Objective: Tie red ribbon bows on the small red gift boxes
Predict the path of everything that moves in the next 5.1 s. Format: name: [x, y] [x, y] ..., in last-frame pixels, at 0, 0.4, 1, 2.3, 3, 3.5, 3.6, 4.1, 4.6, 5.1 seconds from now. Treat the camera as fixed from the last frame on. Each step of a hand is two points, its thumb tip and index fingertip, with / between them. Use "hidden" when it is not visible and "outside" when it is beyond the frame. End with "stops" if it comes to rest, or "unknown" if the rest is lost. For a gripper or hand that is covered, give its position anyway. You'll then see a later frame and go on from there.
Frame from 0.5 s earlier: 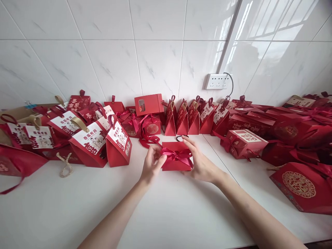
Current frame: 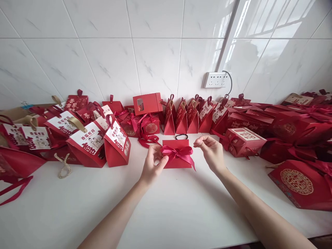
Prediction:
left hand: [167, 155]/[162, 150] [168, 156]/[162, 150] [162, 152]/[159, 161] [161, 149]/[158, 160] [160, 149]/[156, 162] [159, 151]/[154, 164] [159, 151]/[154, 164] [160, 151]/[160, 159] [157, 150]/[157, 158] [172, 165]/[171, 167]
right hand: [195, 139]/[197, 143] [191, 147]/[192, 153] [185, 150]/[193, 159] [185, 147]/[191, 156] [188, 144]/[193, 156] [185, 148]/[190, 154] [182, 155]/[187, 145] [170, 186]/[180, 140] [176, 173]/[182, 137] [177, 171]/[185, 137]

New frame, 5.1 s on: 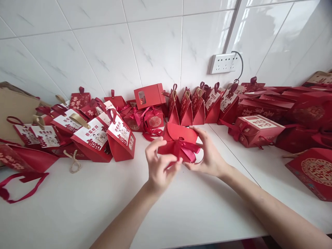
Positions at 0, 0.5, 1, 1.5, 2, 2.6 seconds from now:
red gift box with gold emblem and ribbon bow: [179, 144] [178, 146] [181, 147] [181, 147] [182, 144] [203, 126]
left hand: [177, 158]/[176, 160] [188, 171]/[187, 174] [187, 168]/[184, 176] [188, 171]/[186, 175] [179, 169]/[173, 162] [177, 157]/[177, 152]
right hand: [183, 163]/[191, 128] [182, 177]/[194, 130] [183, 176]/[197, 130] [183, 176]/[197, 131] [185, 166]/[197, 132] [214, 123]/[199, 126]

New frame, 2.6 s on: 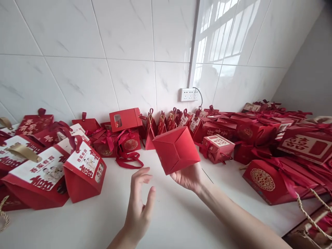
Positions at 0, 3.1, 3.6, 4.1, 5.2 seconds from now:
red gift box with gold emblem, ribbon bow and cord: [271, 182] [271, 182] [271, 182] [275, 177] [150, 168]

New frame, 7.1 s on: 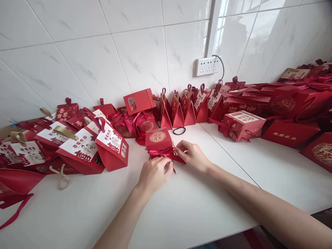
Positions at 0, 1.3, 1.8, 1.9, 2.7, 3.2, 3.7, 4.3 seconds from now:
red gift box with gold emblem, ribbon bow and cord: [159, 143] [165, 146] [167, 146] [167, 146] [168, 146] stops
left hand: [169, 163]/[171, 166] [154, 145]/[151, 146] [160, 151]/[160, 149] [160, 152]/[161, 152] [159, 149]/[156, 149] [157, 148]/[156, 154] [157, 147]/[158, 154] [156, 148]/[154, 156]
right hand: [177, 149]/[177, 152] [177, 143]/[182, 149] [179, 144]/[183, 147] [179, 144]/[184, 146] [180, 142]/[184, 147] [179, 139]/[185, 146] [180, 137]/[187, 145] [174, 164]/[175, 129]

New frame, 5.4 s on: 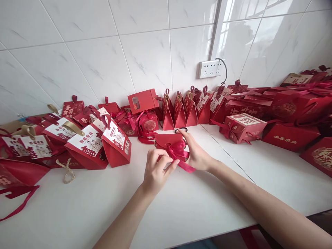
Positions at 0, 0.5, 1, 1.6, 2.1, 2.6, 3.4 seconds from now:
red gift box with gold emblem, ribbon bow and cord: [170, 147] [170, 147] [170, 149] [174, 139] [177, 136] [173, 142] [171, 147]
left hand: [176, 159]/[171, 163] [151, 142]/[153, 144] [165, 148]/[157, 137] [160, 145]/[159, 150] [169, 161]/[170, 168] [160, 145]/[156, 140] [178, 164]/[177, 167]
right hand: [176, 160]/[177, 130] [177, 160]/[178, 127] [175, 160]/[176, 129] [176, 154]/[183, 123] [177, 151]/[189, 120] [177, 158]/[186, 125] [174, 168]/[184, 131]

